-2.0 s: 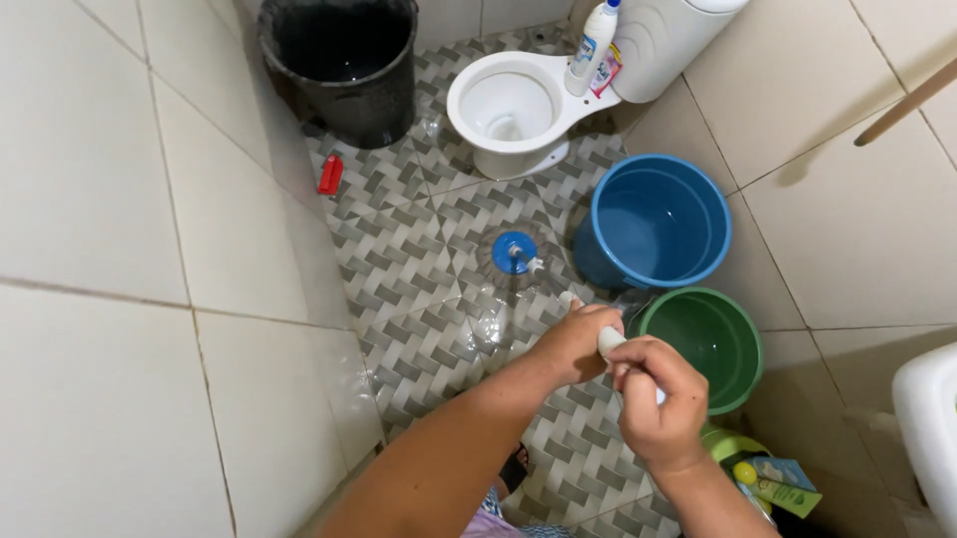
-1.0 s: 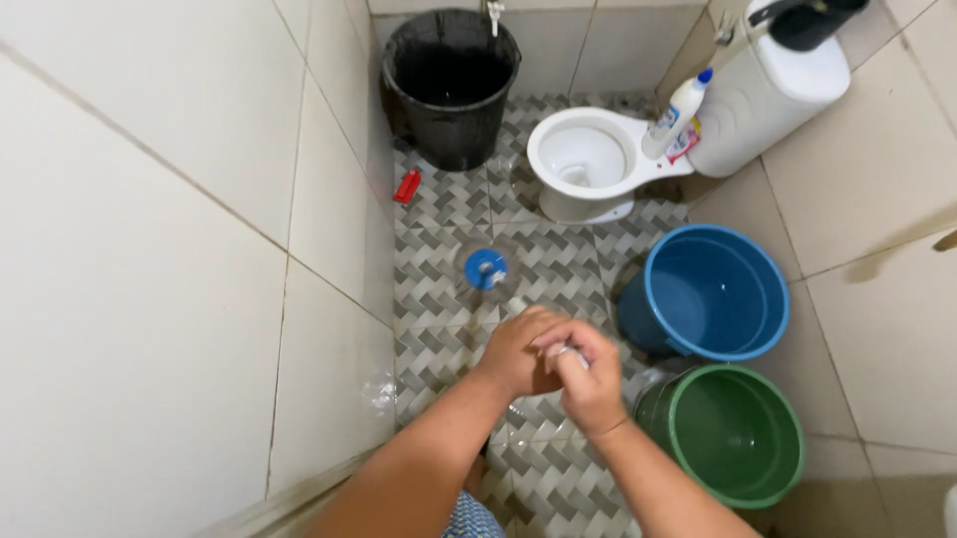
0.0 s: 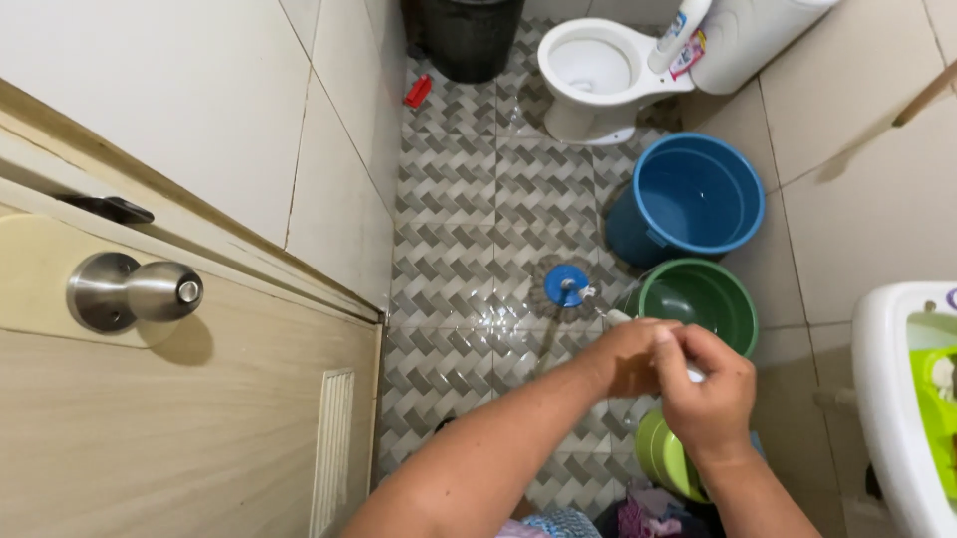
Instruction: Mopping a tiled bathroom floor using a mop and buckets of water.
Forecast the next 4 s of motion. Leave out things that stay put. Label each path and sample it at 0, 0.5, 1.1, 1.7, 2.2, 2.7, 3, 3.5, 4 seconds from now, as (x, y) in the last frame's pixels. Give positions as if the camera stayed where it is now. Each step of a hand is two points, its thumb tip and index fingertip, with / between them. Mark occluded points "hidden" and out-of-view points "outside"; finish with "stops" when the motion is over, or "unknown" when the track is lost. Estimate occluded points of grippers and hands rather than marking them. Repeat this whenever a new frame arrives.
mop with round blue head and white handle: (591, 294) (499, 312) (505, 337) (722, 431) (673, 421) (600, 398) (701, 467) (748, 495) (787, 521)
left hand: (683, 370)/(687, 353) (600, 384)/(605, 345) (594, 406)/(586, 386) (837, 491)/(845, 466) (655, 502)/(678, 483) (619, 494)/(621, 472) outside/(701, 537) outside outside
right hand: (666, 331)/(662, 348) (569, 349)/(571, 362) (566, 403)/(571, 407) (851, 442)/(832, 456) (647, 461)/(650, 459) (636, 473)/(633, 481) outside outside outside

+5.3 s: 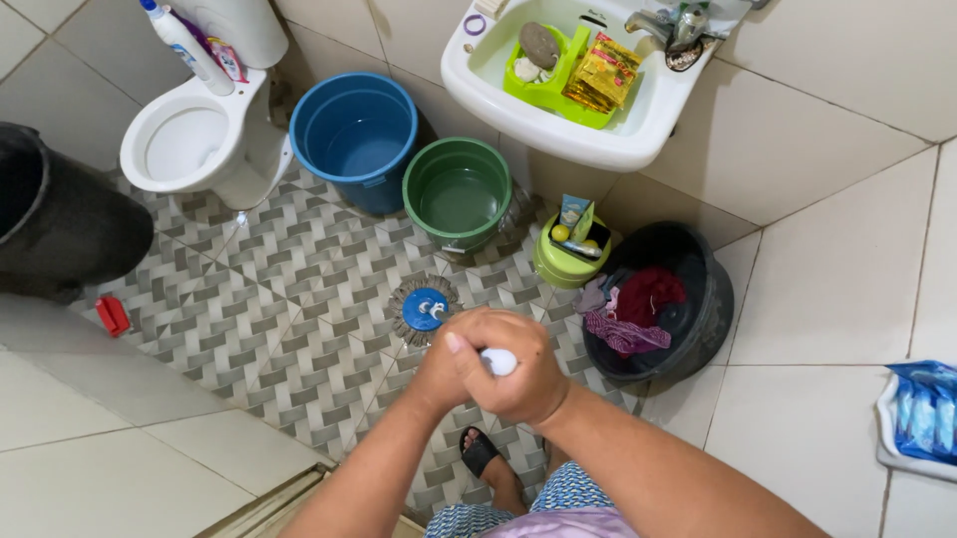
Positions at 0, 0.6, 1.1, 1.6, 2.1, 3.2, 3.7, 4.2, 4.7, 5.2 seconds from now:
mop with round blue head and white handle: (438, 312) (534, 330) (389, 358) (254, 449) (309, 396) (336, 350) (239, 413) (194, 452) (177, 432) (201, 384)
left hand: (510, 368)/(512, 341) (618, 366)/(621, 338) (495, 374)/(493, 336) (365, 421)/(350, 410) (431, 366)/(402, 345) (433, 338)/(414, 329) (340, 390)/(331, 387) (321, 424)/(308, 418) (307, 405)/(282, 390) (317, 366)/(298, 343)
right hand: (458, 341)/(459, 344) (563, 339)/(574, 350) (405, 381)/(422, 390) (264, 489)/(282, 484) (391, 395)/(392, 393) (389, 375)/(404, 369) (315, 444)/(324, 435) (257, 477)/(268, 476) (239, 456)/(243, 454) (246, 415)/(252, 416)

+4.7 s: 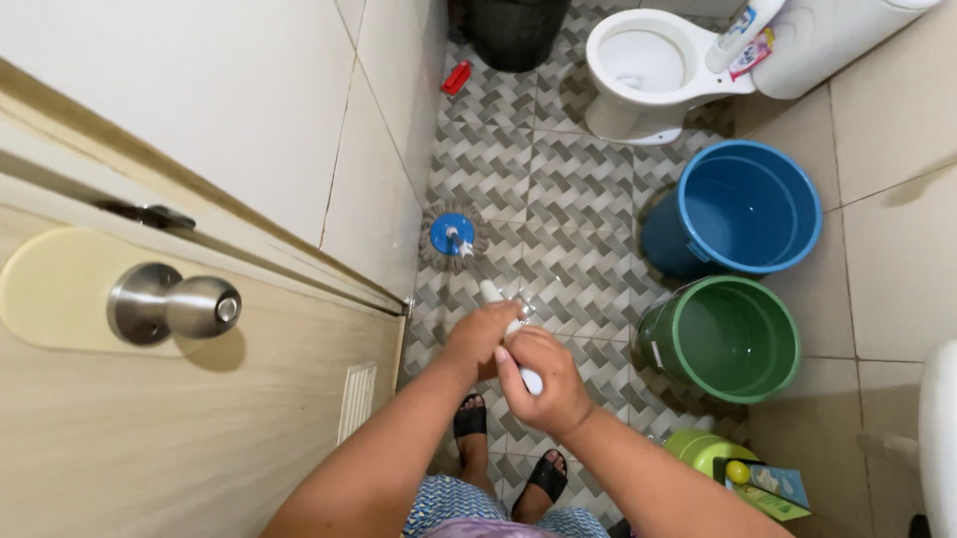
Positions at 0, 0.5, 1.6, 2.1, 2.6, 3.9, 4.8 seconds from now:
mop with round blue head and white handle: (474, 265) (520, 262) (577, 260) (634, 276) (691, 184) (619, 109) (503, 34)
left hand: (519, 344)/(521, 314) (559, 339)/(568, 308) (587, 356)/(602, 335) (653, 374)/(658, 363) (670, 286)/(683, 259) (631, 193)/(633, 173) (513, 122)/(515, 98)
right hand: (502, 354)/(505, 358) (539, 344)/(541, 350) (568, 335)/(572, 343) (648, 349)/(647, 361) (692, 247)/(693, 255) (637, 174)/(644, 186) (495, 79)/(509, 95)

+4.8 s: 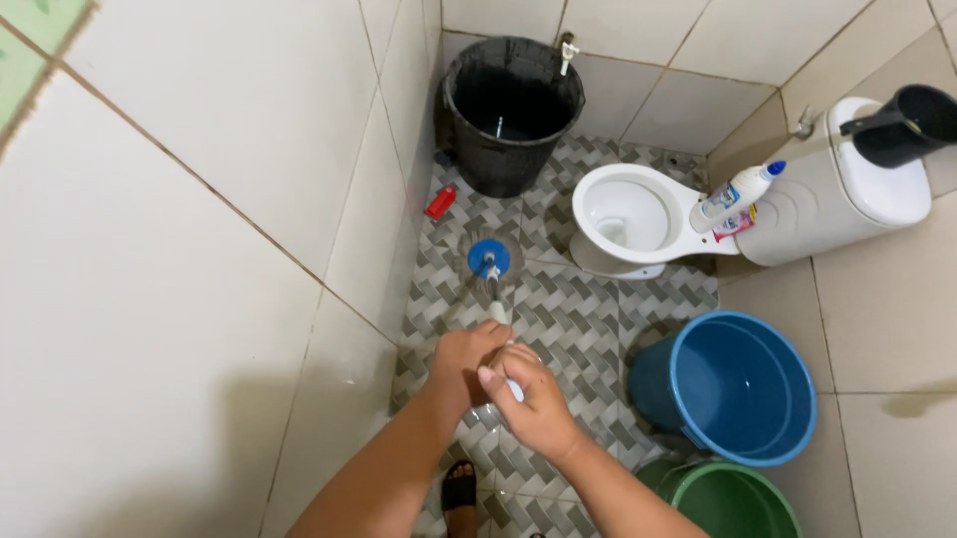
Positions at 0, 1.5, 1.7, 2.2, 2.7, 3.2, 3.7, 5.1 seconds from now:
mop with round blue head and white handle: (493, 287) (479, 279) (531, 275) (583, 212) (565, 244) (563, 310) (659, 337) (809, 252)
left hand: (501, 366)/(504, 333) (533, 347)/(532, 326) (551, 346)/(556, 321) (545, 315)/(531, 278) (628, 322)/(617, 268) (607, 376)/(596, 354) (625, 406)/(636, 388) (823, 331)/(838, 310)
right hand: (483, 373)/(500, 388) (484, 327)/(505, 351) (512, 324)/(533, 343) (578, 306)/(578, 299) (535, 325)/(540, 300) (515, 396)/(521, 374) (582, 387)/(596, 366) (771, 317)/(782, 308)

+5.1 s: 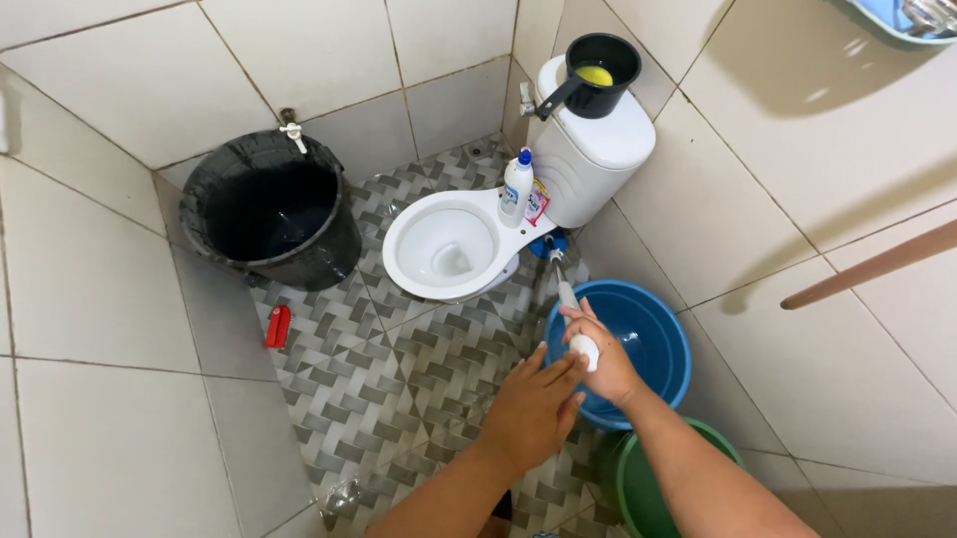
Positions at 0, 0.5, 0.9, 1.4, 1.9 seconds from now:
mop with round blue head and white handle: (561, 272) (540, 302) (539, 289) (474, 375) (479, 414)
left hand: (581, 393)/(586, 358) (560, 388)/(554, 372) (515, 418)/(517, 380) (466, 441)/(484, 389) (460, 506)/(476, 484)
right hand: (564, 352)/(566, 341) (528, 375)/(531, 362) (520, 372)/(528, 353) (430, 462)/(452, 440) outside/(428, 534)

